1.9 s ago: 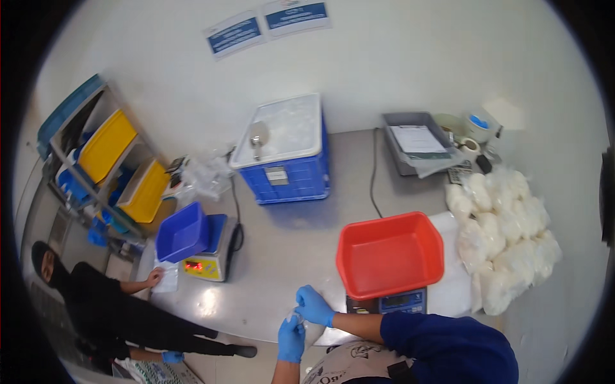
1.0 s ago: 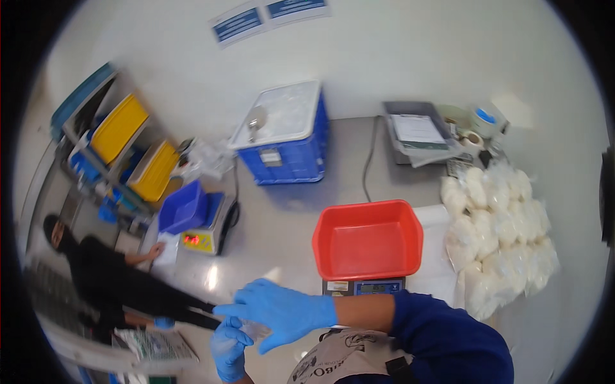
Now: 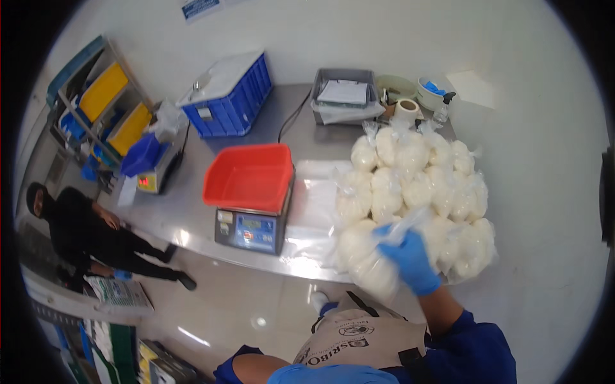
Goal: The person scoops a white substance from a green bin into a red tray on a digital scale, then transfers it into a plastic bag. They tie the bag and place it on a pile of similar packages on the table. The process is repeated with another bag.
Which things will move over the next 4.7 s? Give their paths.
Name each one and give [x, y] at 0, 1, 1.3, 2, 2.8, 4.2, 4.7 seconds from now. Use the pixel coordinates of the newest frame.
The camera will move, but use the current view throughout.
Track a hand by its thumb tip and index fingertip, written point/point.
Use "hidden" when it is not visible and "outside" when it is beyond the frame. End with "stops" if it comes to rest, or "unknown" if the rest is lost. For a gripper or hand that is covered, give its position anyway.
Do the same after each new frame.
tied plastic bag of white powder: [369, 257] [429, 203] stops
left hand: outside [443, 243]/[441, 239] [422, 230]/[421, 232] [430, 273]/[424, 269] outside/[396, 383] [372, 344]/[372, 345] [383, 333]/[382, 335]
right hand: [382, 244]/[380, 232] [586, 184]/[590, 173] [579, 162]/[581, 155] [544, 195]/[541, 196] [421, 329]/[410, 321] [389, 89]/[385, 83] [399, 81]/[397, 78]

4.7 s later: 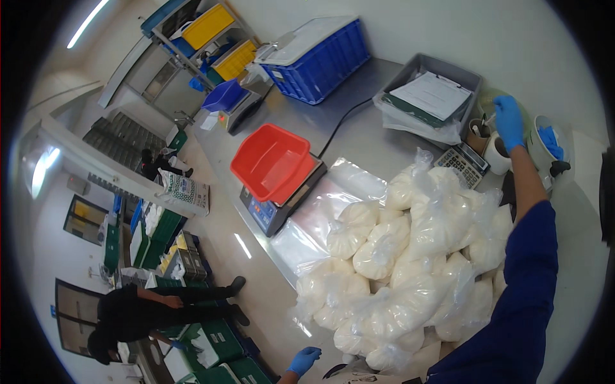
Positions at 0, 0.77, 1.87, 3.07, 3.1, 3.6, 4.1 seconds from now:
white marker with black cap: [489, 120] [261, 382] [291, 287] [270, 259] [278, 260] [300, 276] [292, 245]
left hand: [319, 352]/[321, 352] [272, 375]/[279, 370] [264, 300]/[270, 292] [262, 315]/[267, 315] [266, 322]/[270, 322] stops
right hand: [497, 105]/[496, 100] [246, 374]/[242, 370] [262, 281]/[257, 287] [261, 251]/[259, 260] [270, 251]/[266, 260] [289, 267]/[292, 275] [287, 232]/[287, 234]

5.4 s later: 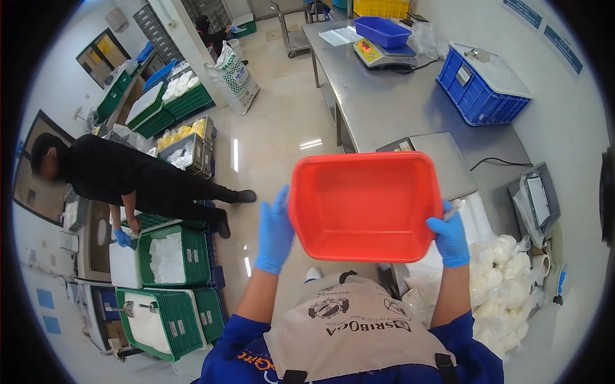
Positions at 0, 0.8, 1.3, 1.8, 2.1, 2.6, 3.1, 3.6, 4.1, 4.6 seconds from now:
red plastic tray: [365, 207] [314, 267] [159, 314] [109, 333] [189, 329] [321, 228] [446, 159] [452, 163] stops
white marker with black cap: [452, 212] [379, 249] [195, 325] [136, 336] [205, 307] [377, 257] [467, 196] [477, 208] [377, 256] [396, 252]
left hand: [268, 201]/[291, 190] [261, 275]/[275, 264] [244, 354]/[251, 357] [268, 380]/[275, 379] [266, 372]/[271, 375] [225, 317]/[227, 320] [282, 295]/[285, 296] [273, 313]/[277, 317] [287, 301]/[289, 305] [286, 319]/[288, 324]
right hand: [431, 218]/[426, 194] [364, 261]/[359, 246] [191, 328]/[192, 324] [137, 337]/[135, 334] [201, 312]/[206, 312] [373, 239]/[372, 249] [478, 179]/[471, 184] [484, 194]/[476, 189] [381, 240]/[364, 250] [389, 242]/[381, 247]

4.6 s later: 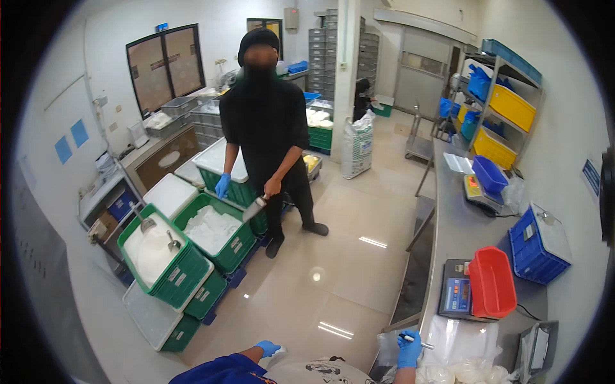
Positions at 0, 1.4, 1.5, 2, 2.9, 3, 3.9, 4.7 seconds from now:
white marker with black cap: [417, 342] [412, 344] [407, 341] [405, 342] [387, 348] [388, 350] outside hidden
left hand: [280, 347]/[275, 352] [299, 338]/[297, 339] [295, 338]/[292, 337] [292, 335]/[289, 338] [301, 341]/[299, 343] [304, 341]/[302, 342] [291, 366]/[287, 362] [295, 363]/[295, 362]
right hand: [417, 332]/[408, 332] [410, 336]/[406, 336] [405, 333]/[401, 334] [398, 332]/[396, 332] [378, 342]/[375, 343] [380, 343]/[376, 345] outside unknown

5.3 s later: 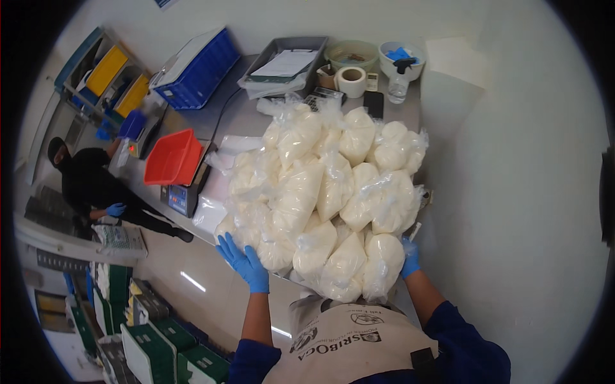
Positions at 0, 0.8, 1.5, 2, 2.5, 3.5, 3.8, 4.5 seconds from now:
tied plastic bag of white powder: [298, 197] [301, 197] [275, 120] [273, 124] stops
white marker with black cap: [413, 233] [418, 231] [423, 230] hidden hidden [358, 301] [306, 304] [251, 207]
left hand: [246, 246]/[227, 235] [288, 182]/[280, 190] [284, 132]/[279, 133] [323, 198]/[319, 184] [301, 264]/[302, 259] [264, 365]/[262, 364] [273, 355]/[270, 353] [260, 319]/[265, 320]
right hand: [401, 236]/[396, 239] [405, 231]/[393, 228] [409, 233]/[401, 231] [407, 234]/[399, 233] [394, 269]/[394, 266] [351, 308]/[354, 310] [302, 312]/[307, 309] [241, 218]/[243, 212]

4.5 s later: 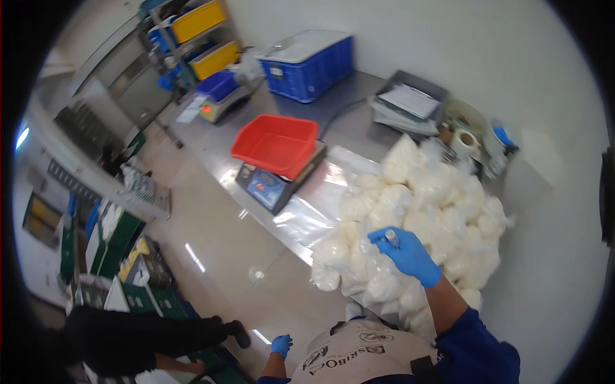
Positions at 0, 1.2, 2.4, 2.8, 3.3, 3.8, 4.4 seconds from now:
white marker with black cap: [391, 237] [374, 201] [384, 205] [378, 211] [381, 210] [361, 166] [266, 156]
left hand: [290, 334]/[292, 335] [300, 334]/[302, 337] [307, 334]/[308, 337] [307, 332]/[303, 333] [303, 327]/[299, 328] [294, 335]/[285, 336] [244, 297]/[225, 294]
right hand: [379, 245]/[376, 238] [386, 201]/[380, 196] [388, 204]/[380, 194] [386, 206]/[379, 195] [386, 208]/[379, 197] [365, 175]/[362, 162] [279, 138]/[277, 126]

